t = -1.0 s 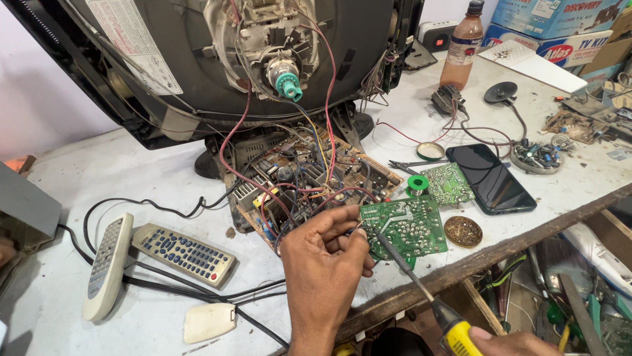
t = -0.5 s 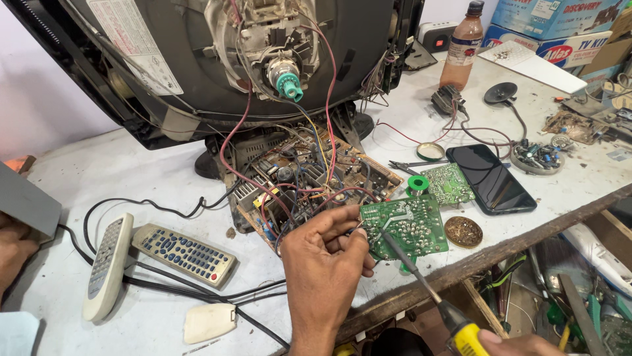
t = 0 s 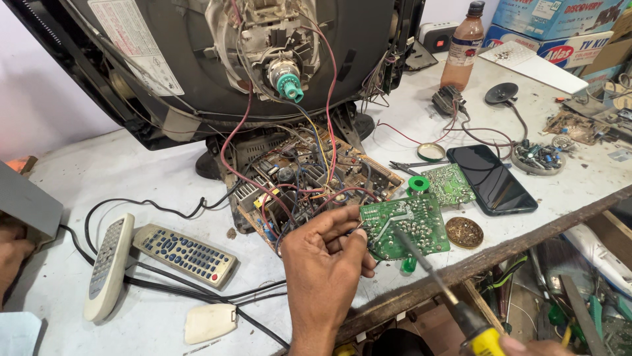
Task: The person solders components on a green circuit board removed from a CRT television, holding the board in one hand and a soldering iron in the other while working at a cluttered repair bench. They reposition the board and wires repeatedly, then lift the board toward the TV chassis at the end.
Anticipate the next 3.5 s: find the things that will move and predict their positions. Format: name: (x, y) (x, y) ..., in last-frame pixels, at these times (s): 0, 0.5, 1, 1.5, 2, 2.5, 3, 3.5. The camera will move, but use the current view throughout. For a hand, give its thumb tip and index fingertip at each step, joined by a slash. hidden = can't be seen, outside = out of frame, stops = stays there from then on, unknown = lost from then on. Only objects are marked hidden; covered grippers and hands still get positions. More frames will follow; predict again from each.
yellow-handled soldering iron: (476, 329) (469, 210) (462, 210) (460, 211) (459, 212) (460, 214) stops
right hand: (494, 326)/(495, 321) (408, 261)/(461, 217) (406, 259)/(457, 214) (409, 260)/(455, 215) stops

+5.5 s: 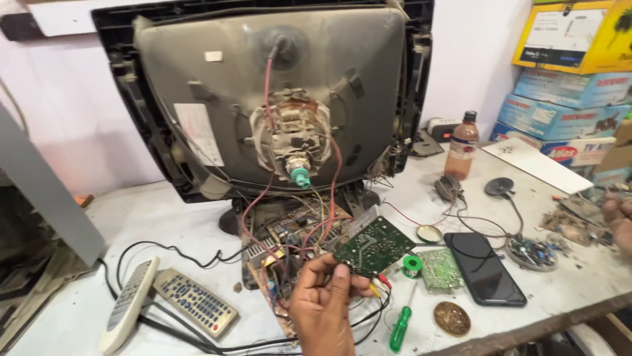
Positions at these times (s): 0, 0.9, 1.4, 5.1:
green circuit board: (373, 247) (354, 237) (339, 217) (327, 209)
left hand: (340, 269)/(338, 261) (338, 293)/(326, 259) (211, 144)/(210, 131) unknown
right hand: (595, 197)/(625, 185) (330, 255)/(383, 200) (317, 239)/(360, 189) (307, 219)/(401, 179)

